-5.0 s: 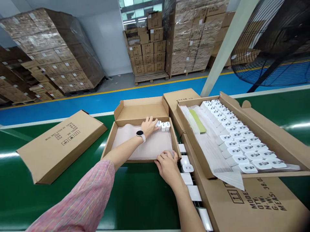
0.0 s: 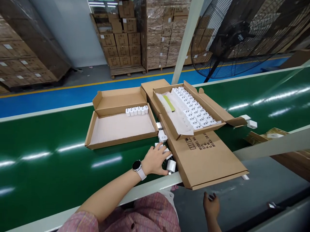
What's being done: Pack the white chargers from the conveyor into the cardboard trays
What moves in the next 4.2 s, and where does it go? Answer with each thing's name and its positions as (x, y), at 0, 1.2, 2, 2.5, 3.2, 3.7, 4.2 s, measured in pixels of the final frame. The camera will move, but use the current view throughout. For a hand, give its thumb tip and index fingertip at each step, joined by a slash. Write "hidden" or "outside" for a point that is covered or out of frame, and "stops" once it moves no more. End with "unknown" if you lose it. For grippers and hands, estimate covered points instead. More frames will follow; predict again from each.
row of four white chargers: (166, 153) (132, 164) (140, 166) (150, 164) (144, 161) (146, 156) (131, 139)
left hand: (168, 174)/(169, 157) (135, 179)/(136, 156) (137, 179)/(138, 160) (144, 174)/(144, 158) (145, 168)/(141, 159) (148, 164)/(145, 152) (125, 127)/(136, 135)
right hand: (207, 191)/(210, 191) (155, 167)/(143, 158) (161, 163)/(152, 151) (153, 156)/(153, 158) (146, 158)/(146, 150) (149, 153)/(148, 147) (152, 152)/(150, 149)

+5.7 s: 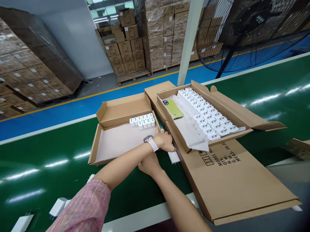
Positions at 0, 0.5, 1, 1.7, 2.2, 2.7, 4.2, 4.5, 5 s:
row of three white chargers: hidden hidden hidden (165, 178) (137, 197) (143, 197) (137, 202) (133, 202) (131, 196)
pair of white chargers: hidden hidden hidden hidden hidden hidden (153, 179) (146, 201) (145, 198)
right hand: (139, 161)/(137, 151) (149, 153)/(146, 150) (138, 165)/(133, 151) (181, 190)/(183, 174) (152, 195)/(149, 184) (148, 201)/(142, 190) (162, 182)/(152, 176) (155, 205)/(149, 194) (163, 181)/(154, 174)

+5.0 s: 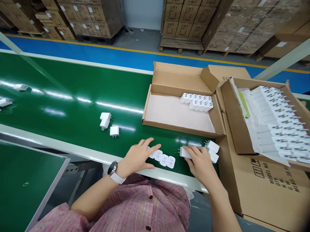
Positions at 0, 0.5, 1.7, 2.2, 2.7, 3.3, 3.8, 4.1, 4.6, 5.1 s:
row of three white chargers: (156, 154) (154, 146) (182, 96) (177, 95) stops
pair of white chargers: (170, 162) (175, 162) (168, 150) (173, 149) (166, 149) (163, 149) (165, 143) (179, 151) (187, 145) (180, 145)
row of three white chargers: (105, 121) (105, 121) (105, 121) (155, 138) (155, 140) (155, 142) (153, 137) (163, 142) (161, 138) (168, 97)
left hand: (153, 167)/(160, 146) (155, 136)/(159, 144) (179, 97)/(181, 86) (150, 142)/(157, 141) (146, 143)/(157, 136) (149, 134)/(150, 134) (146, 142)/(150, 133) (161, 154)/(164, 134) (165, 134)/(165, 136) (171, 100)/(165, 96)
right hand: (189, 159)/(183, 149) (169, 167)/(173, 154) (160, 153)/(165, 147) (166, 151)/(170, 145) (160, 154)/(163, 144) (161, 153)/(162, 146) (162, 147)/(166, 141) (173, 153)/(174, 141) (181, 148)/(181, 140) (174, 149)/(175, 141)

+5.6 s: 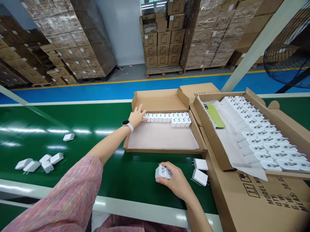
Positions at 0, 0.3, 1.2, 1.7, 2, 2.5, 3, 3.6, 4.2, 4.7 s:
pair of white chargers: (164, 172) (163, 172) (167, 169) (177, 169) (169, 121) stops
row of four white chargers: (47, 164) (47, 164) (47, 164) (47, 164) (47, 164) (47, 164) (74, 172) (76, 194) (108, 190) (112, 185)
pair of white chargers: (200, 177) (200, 177) (200, 177) (199, 175) (199, 174) (198, 173) (162, 176) (137, 180) (138, 182) (141, 181)
left hand: (148, 121)/(147, 112) (144, 124)/(146, 109) (172, 178)/(169, 155) (180, 176)/(181, 164) (171, 128)/(170, 123) (151, 135)/(152, 126) (102, 165)/(100, 158) (131, 182)/(132, 169) (125, 188)/(133, 170) (122, 181)/(127, 169)
right hand: (157, 178)/(158, 168) (158, 177)/(158, 164) (188, 162)/(181, 159) (200, 168)/(192, 166) (200, 168)/(193, 165) (199, 184)/(194, 167) (162, 181)/(164, 169) (137, 185)/(135, 173) (139, 190)/(135, 171) (142, 189)/(139, 177)

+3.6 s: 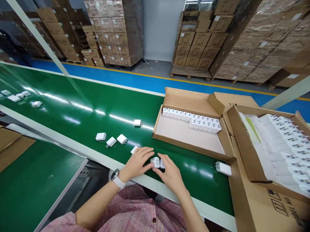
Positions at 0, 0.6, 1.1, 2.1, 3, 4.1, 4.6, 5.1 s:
row of four white chargers: (136, 150) (152, 158) (151, 156) (168, 165) (172, 164) (182, 130) (185, 119) (183, 119)
pair of white chargers: (160, 163) (161, 165) (164, 165) (189, 175) (188, 178) (188, 164) (189, 165) (189, 167)
white charger: (101, 137) (101, 137) (101, 137) (101, 137) (101, 137) (101, 137) (101, 137) (174, 163)
left hand: (152, 163)/(154, 153) (145, 166)/(154, 154) (143, 160)/(149, 152) (159, 172)/(160, 162) (163, 174)/(172, 157) unknown
right hand: (157, 167)/(156, 157) (157, 172)/(157, 155) (162, 172)/(160, 161) (186, 183)/(184, 168) (184, 182)/(182, 172) (183, 163)/(182, 154) (181, 167)/(181, 156) (183, 169)/(182, 159)

